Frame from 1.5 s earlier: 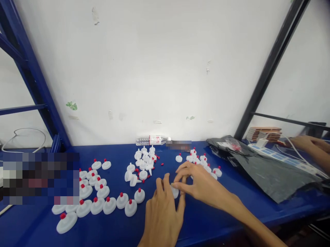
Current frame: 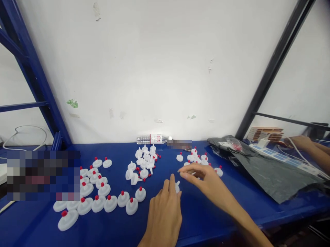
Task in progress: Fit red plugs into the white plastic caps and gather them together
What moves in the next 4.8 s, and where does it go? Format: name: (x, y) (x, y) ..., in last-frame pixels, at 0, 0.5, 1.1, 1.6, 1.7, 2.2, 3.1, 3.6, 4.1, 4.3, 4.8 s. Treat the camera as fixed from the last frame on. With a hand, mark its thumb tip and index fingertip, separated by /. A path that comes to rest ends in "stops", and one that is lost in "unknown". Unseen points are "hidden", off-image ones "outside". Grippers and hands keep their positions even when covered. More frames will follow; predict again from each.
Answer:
white plastic cap: (177, 187) (179, 192) (180, 191) (189, 198) (202, 201) (222, 185) stops
white plastic cap: hidden hidden hidden hidden hidden hidden (175, 168) (180, 190) (181, 191) stops
small red plug: (178, 172) hidden hidden hidden (205, 197) hidden hidden hidden (224, 180) stops
left hand: (174, 192)/(174, 176) (177, 194)/(172, 172) (179, 195)/(176, 172) (187, 204)/(181, 173) (188, 204)/(181, 174) (183, 201)/(183, 176) (174, 190)/(174, 173) (176, 196)/(178, 182) (176, 198)/(177, 182) (176, 197)/(177, 181) (180, 206)/(176, 182)
right hand: (181, 172)/(177, 172) (178, 184)/(173, 183) (181, 184)/(181, 187) (192, 195)/(190, 194) (205, 199)/(204, 195) (223, 175)/(225, 171) (174, 167)/(175, 170) (170, 159)/(167, 160) (157, 158)/(158, 152) (158, 160)/(159, 154) (165, 158)/(164, 160)

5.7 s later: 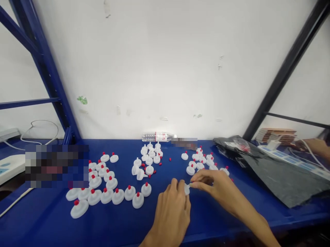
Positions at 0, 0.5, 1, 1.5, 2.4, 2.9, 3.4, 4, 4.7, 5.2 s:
white plastic cap: (187, 189) (187, 191) (182, 181) (182, 178) stops
white plastic cap: hidden hidden hidden hidden (181, 181) (180, 186) (179, 185) (180, 185) (186, 182) (200, 184)
small red plug: (194, 178) (189, 177) (184, 176) stops
small red plug: (170, 159) (170, 159) (170, 159) (170, 159) (170, 159) (170, 159) (174, 160) (174, 145) (187, 174) hidden
left hand: (183, 193)/(187, 186) (185, 195)/(186, 189) (179, 191)/(179, 183) (178, 190)/(179, 184) (177, 186)/(176, 175) (176, 189)/(177, 183) (177, 189)/(178, 183) (177, 189)/(179, 180) (184, 187)/(182, 167) (186, 190)/(191, 184)
right hand: (189, 183)/(190, 185) (186, 185)/(184, 186) (183, 178)/(180, 177) (172, 152)/(171, 151) (178, 175)/(177, 180) (170, 157)/(172, 155) (173, 156)/(175, 156) (178, 151)/(175, 150) (188, 178)/(185, 176) (200, 180)/(196, 177)

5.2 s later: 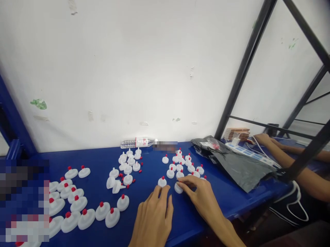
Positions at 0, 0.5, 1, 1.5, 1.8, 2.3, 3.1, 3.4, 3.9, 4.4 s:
white plastic cap: hidden (134, 168) (138, 167) (157, 188) (159, 190) (161, 192) (165, 195) (170, 200) (213, 176) (207, 176)
small red plug: hidden hidden hidden (155, 167) (155, 167) hidden hidden (171, 192) (192, 180) (208, 171)
left hand: (165, 196)/(170, 188) (164, 201)/(170, 200) (164, 202)/(171, 200) (156, 191)/(153, 176) (156, 192)/(160, 195) (156, 194)/(160, 185) (164, 196)/(164, 174) (171, 201)/(170, 175) (171, 204)/(179, 196) (170, 205)/(177, 205)
right hand: (178, 183)/(175, 181) (154, 162)/(153, 162) (139, 162)/(139, 164) (156, 182)/(156, 188) (158, 159)/(159, 162) (159, 161)/(159, 162) (167, 188)/(164, 186) (169, 193)/(166, 192) (214, 169)/(213, 168) (211, 163)/(210, 162)

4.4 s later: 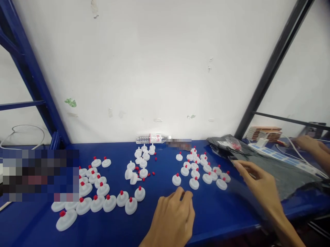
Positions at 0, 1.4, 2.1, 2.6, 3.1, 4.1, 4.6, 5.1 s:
white plastic cap: hidden (176, 189) (169, 184) (179, 189) (229, 178) (229, 181) stops
white plastic cap: hidden hidden hidden hidden (137, 177) (132, 178) (132, 176) (134, 166)
small red plug: hidden hidden hidden (185, 182) (230, 170) (230, 175) stops
left hand: (185, 201)/(192, 203) (173, 190)/(175, 183) (167, 188)/(169, 178) (180, 193)/(183, 182) (177, 189)/(180, 180) (130, 174)/(135, 171) (131, 175)/(132, 174) (140, 165)/(141, 160)
right hand: (232, 164)/(230, 162) (165, 160)/(165, 167) (173, 161)/(168, 158) (183, 183)/(181, 181) (232, 176)/(230, 173) (212, 164)/(212, 154) (143, 185)/(143, 182) (171, 164)/(168, 164)

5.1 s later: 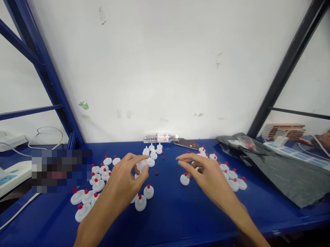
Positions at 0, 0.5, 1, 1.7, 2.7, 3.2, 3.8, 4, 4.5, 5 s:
white plastic cap: (142, 165) (179, 180) (184, 178) (244, 159) (234, 168) stops
white plastic cap: hidden (140, 172) (140, 172) (140, 176) (140, 166) (142, 171) (140, 173) (145, 175) (170, 186) (178, 188)
small red plug: hidden hidden (187, 172) hidden (236, 163) stops
small red plug: hidden hidden hidden hidden hidden (163, 158) (172, 164) (175, 167) (183, 173) (182, 179)
left hand: (149, 163)/(149, 159) (178, 185)/(180, 177) (177, 179)/(177, 164) (144, 172)/(144, 169) (145, 167)/(144, 163) (146, 171)/(148, 164) (144, 172)/(146, 164) (149, 176)/(150, 170) (170, 191)/(172, 177) (180, 193)/(179, 164)
right hand: (179, 163)/(176, 163) (188, 169)/(186, 174) (186, 172)/(182, 167) (245, 154)/(245, 154) (245, 151)/(242, 157) (186, 162)/(184, 164) (162, 155)/(162, 156) (174, 162)/(170, 164) (185, 174)/(183, 173) (178, 180)/(175, 180)

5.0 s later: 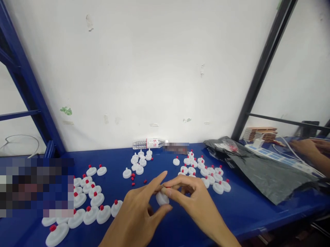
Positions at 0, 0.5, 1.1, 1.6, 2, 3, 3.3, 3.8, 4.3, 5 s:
white plastic cap: (162, 198) (164, 193) (229, 163) (228, 176) stops
white plastic cap: (140, 170) (140, 170) (140, 170) (140, 170) (140, 170) (140, 170) (141, 173) (124, 171) (136, 176) (161, 195)
small red plug: (168, 187) (172, 184) (200, 178) (219, 175) (230, 173) stops
small red plug: (145, 181) (145, 181) (145, 181) (145, 181) (145, 181) (145, 181) (145, 181) (144, 182) (150, 184) (162, 186)
left hand: (167, 202)/(166, 172) (170, 198)/(168, 169) (135, 174)/(133, 165) (127, 173)/(131, 170) (129, 178)/(135, 179) (119, 172)/(125, 170) (128, 171)/(128, 166) (130, 169)/(127, 164) (144, 177)/(143, 168) (164, 199)/(161, 176)
right hand: (164, 188)/(162, 188) (165, 186)/(166, 186) (228, 157)/(229, 158) (227, 172)/(229, 172) (235, 162)/(236, 161) (142, 167)/(142, 165) (141, 168)/(143, 170) (146, 182)/(145, 179) (157, 171)/(154, 169) (162, 188)/(159, 187)

